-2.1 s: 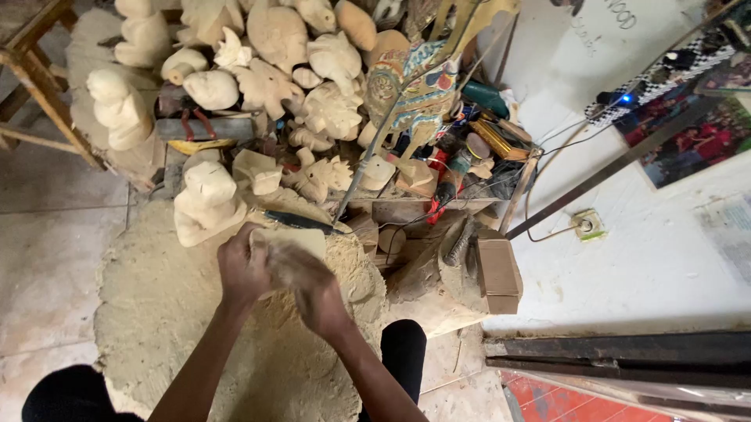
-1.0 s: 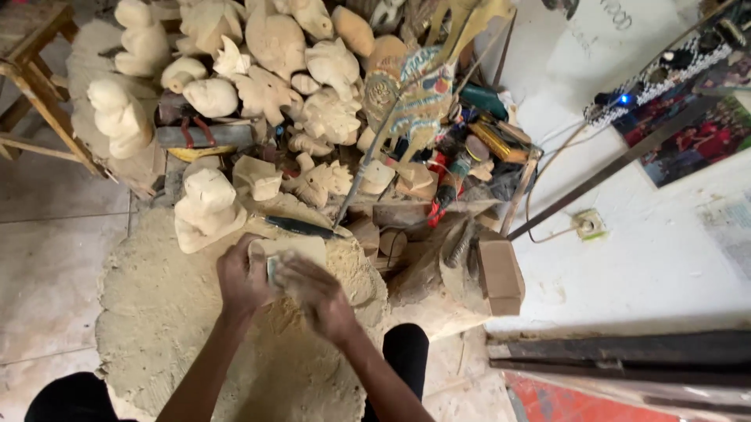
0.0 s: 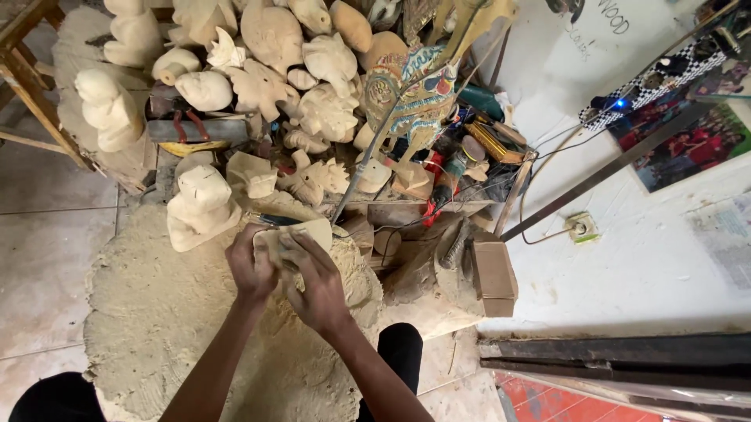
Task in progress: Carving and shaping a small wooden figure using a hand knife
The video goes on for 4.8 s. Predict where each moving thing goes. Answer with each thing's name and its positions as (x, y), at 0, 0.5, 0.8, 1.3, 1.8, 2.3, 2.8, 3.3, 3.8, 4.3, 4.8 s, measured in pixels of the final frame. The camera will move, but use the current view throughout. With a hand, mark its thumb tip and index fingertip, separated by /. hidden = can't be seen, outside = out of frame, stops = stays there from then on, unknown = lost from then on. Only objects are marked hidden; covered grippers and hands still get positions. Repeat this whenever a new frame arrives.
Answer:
small folded piece of sandpaper: hidden hidden hidden hidden (321, 226) (321, 232) (324, 231) (323, 240) (309, 241) (287, 245) (302, 226)
left hand: (259, 234)/(277, 229) (256, 239)/(274, 233) (262, 242)/(278, 235) (268, 235)/(280, 229) (267, 234)/(283, 229) (266, 241)/(283, 234) (268, 244)/(288, 233) (267, 238)/(284, 232) (268, 237)/(281, 230) (260, 237)/(273, 224) (298, 252)/(276, 218)
right hand: (280, 266)/(280, 254) (290, 257)/(279, 255) (316, 240)/(312, 231) (301, 266)/(292, 259) (323, 245)/(317, 235) (326, 249)/(316, 237) (326, 252)/(320, 245) (303, 275)/(290, 266) (327, 233)/(320, 223) (306, 249)/(297, 242) (308, 249)/(299, 236)

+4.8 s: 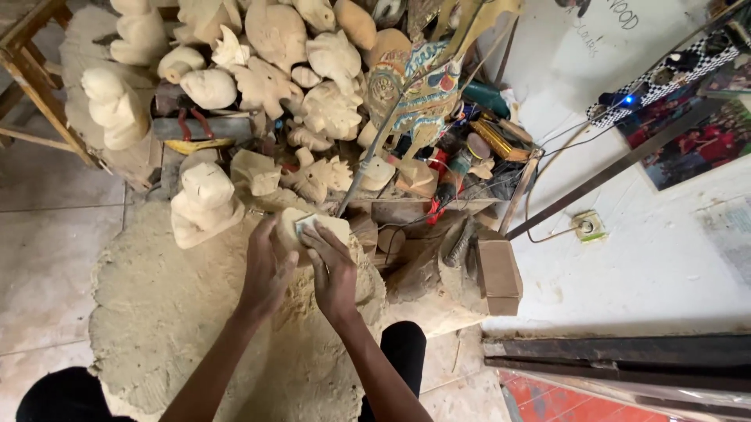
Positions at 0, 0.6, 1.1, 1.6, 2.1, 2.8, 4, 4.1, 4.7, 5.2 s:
pale wooden figure with flat base: (305, 232) (306, 227) (294, 244) (279, 237) (280, 233) (286, 229) (305, 233) (299, 240) stops
small folded piece of sandpaper: (305, 225) (316, 219) hidden hidden hidden hidden (289, 247) (324, 222) (307, 230) (301, 240)
left hand: (301, 251)/(279, 217) (300, 246)/(286, 222) (264, 223)/(280, 218) (302, 264)/(253, 224) (304, 282)/(256, 202) (294, 259)/(265, 204) (309, 277)/(279, 208) (304, 277)/(283, 205) (299, 275)/(270, 205) (302, 270)/(277, 202)
right hand: (310, 248)/(301, 235) (322, 239)/(313, 228) (330, 233)/(321, 227) (303, 244)/(301, 233) (309, 238)/(295, 233) (317, 245)/(302, 242) (292, 262)/(280, 256) (329, 238)/(320, 226) (294, 268)/(277, 259) (307, 256)/(295, 246)

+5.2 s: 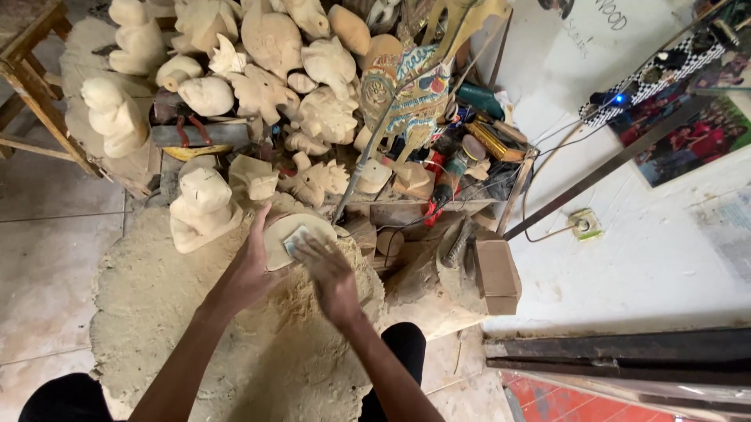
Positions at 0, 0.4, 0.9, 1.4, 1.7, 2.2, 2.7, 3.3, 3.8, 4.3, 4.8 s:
small folded piece of sandpaper: (297, 241) (313, 222) (285, 249) (288, 245) (289, 242) (283, 243) (276, 244) (308, 236) (311, 232) (314, 228) (317, 224)
left hand: (298, 271)/(273, 205) (294, 275)/(276, 209) (294, 279)/(281, 210) (294, 275)/(280, 211) (293, 277)/(277, 213) (291, 272)/(273, 211) (290, 270)/(279, 213) (293, 272)/(273, 223) (305, 273)/(281, 219) (294, 262)/(271, 215) (290, 264)/(275, 212)
right hand: (303, 257)/(291, 247) (309, 247)/(299, 241) (301, 267)/(283, 255) (342, 225)/(335, 215) (302, 255)/(287, 249) (340, 233)/(328, 221) (279, 257)/(271, 244) (311, 248)/(304, 234) (304, 251)/(293, 238) (323, 228)/(311, 215) (320, 240)/(311, 223)

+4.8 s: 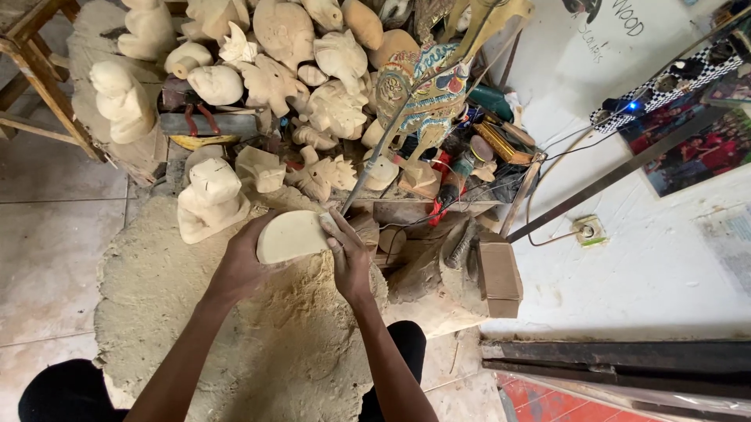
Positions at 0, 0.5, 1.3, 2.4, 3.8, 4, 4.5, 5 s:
pale wooden figure with flat base: (291, 237) (297, 261) (289, 256) (291, 261) (296, 270) (300, 270) (307, 268) (311, 262)
small folded piece of sandpaper: (327, 220) (324, 239) hidden (308, 257) (286, 246) (291, 246) (301, 248) hidden
left hand: (299, 260)/(286, 207) (293, 274)/(305, 244) (310, 304)/(283, 226) (305, 287)/(295, 235) (295, 259)/(300, 248) (296, 273)/(314, 255) (302, 266)/(306, 256) (298, 273)/(312, 255)
right hand: (329, 236)/(321, 219) (328, 252)/(322, 235) (302, 283)/(296, 270) (283, 313)/(310, 264) (312, 281)/(320, 242) (313, 284)/(324, 240) (270, 319)/(325, 261) (308, 295)/(329, 260)

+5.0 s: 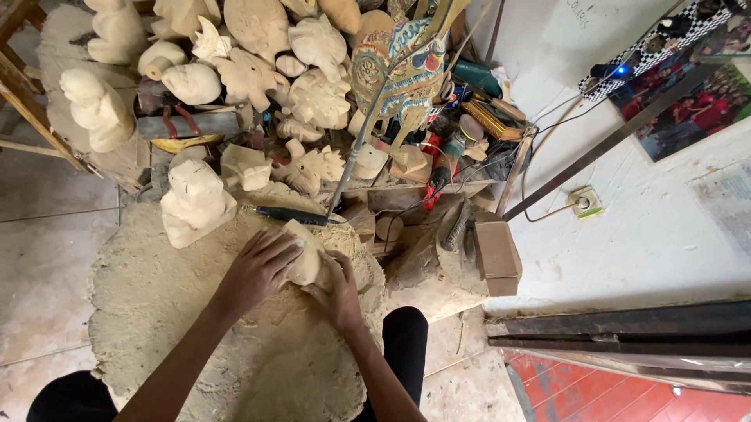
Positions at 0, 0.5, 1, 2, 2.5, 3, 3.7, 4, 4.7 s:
left hand: (290, 268)/(302, 249) (296, 269)/(309, 255) (283, 258)/(296, 242) (285, 261)/(300, 244) (286, 252)/(294, 240) (279, 253)/(290, 237) (282, 253)/(293, 236) (278, 246)/(288, 229) (283, 257)/(291, 248)
right hand: (302, 289)/(321, 252) (327, 279)/(321, 245) (327, 255)/(322, 241) (300, 284)/(313, 241) (302, 278)/(316, 240) (298, 275)/(317, 239) stops

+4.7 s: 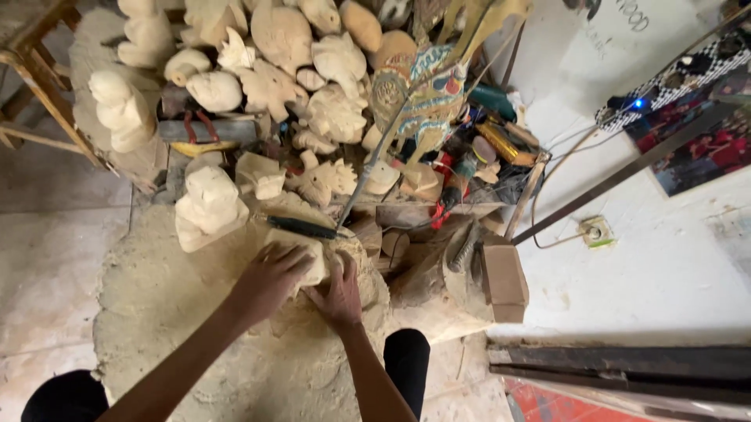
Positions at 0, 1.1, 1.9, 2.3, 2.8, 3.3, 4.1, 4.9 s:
left hand: (294, 267)/(303, 258) (296, 262)/(306, 251) (296, 267)/(310, 253) (297, 267)/(310, 252) (300, 260)/(311, 248) (291, 255)/(301, 249) (294, 241)/(294, 244) (298, 258)/(307, 247)

